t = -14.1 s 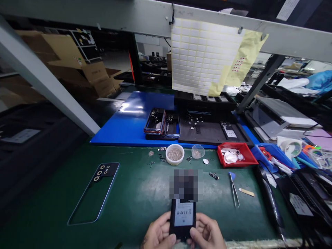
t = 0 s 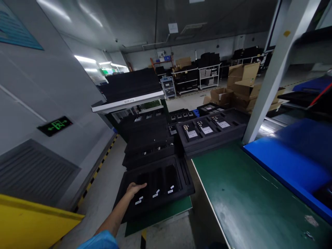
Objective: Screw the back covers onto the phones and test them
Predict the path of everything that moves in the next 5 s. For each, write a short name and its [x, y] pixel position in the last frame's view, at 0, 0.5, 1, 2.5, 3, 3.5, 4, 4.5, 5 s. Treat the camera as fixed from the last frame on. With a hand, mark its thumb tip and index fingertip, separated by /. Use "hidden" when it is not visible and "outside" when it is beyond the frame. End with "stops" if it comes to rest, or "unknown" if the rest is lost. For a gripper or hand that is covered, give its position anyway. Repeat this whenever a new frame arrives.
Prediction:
black phone with camera rings and exposed battery: [141, 189] [155, 175] outside outside outside outside outside outside outside
left hand: [143, 182]/[140, 185] [155, 168]/[154, 170] outside unknown

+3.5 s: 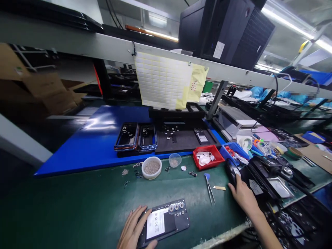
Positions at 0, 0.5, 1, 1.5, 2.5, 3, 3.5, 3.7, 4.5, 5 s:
black corded electric screwdriver: [237, 184] [227, 197] [207, 190] [199, 188] [196, 187] [195, 185] [199, 188] [197, 187] [191, 188] [192, 187]
left hand: [149, 233]/[150, 211] [158, 236]/[161, 210] [162, 234]/[165, 212] [162, 234]/[165, 213] [180, 216]/[182, 199] [177, 212]/[179, 205] [178, 208]/[180, 203] [177, 205]/[177, 208] [171, 206]/[173, 208] [173, 207]/[173, 208]
right hand: [232, 182]/[237, 175] [233, 195]/[225, 186] [223, 196]/[202, 179] [216, 191]/[193, 182] [183, 186]/[187, 184] [181, 186]/[188, 184] [189, 181]/[193, 185] [187, 181]/[190, 185] [178, 184]/[184, 186] [177, 183]/[182, 187]

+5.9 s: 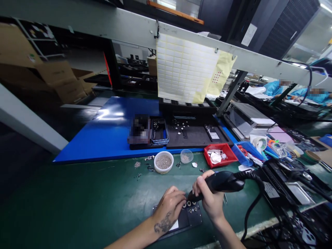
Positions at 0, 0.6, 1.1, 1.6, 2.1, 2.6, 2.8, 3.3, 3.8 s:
black corded electric screwdriver: [217, 185] [210, 189] [213, 188] [216, 187] [229, 190] [227, 193] [227, 194] [226, 199] [227, 200]
left hand: [185, 199]/[190, 202] [184, 200]/[187, 203] [184, 200]/[188, 202] [185, 203]/[187, 204] [185, 199]/[188, 203] [187, 203]/[189, 206] [187, 203]/[189, 206] [186, 202]/[190, 204] [188, 214]/[191, 215]
right hand: [199, 178]/[202, 182] [191, 182]/[195, 185] unknown

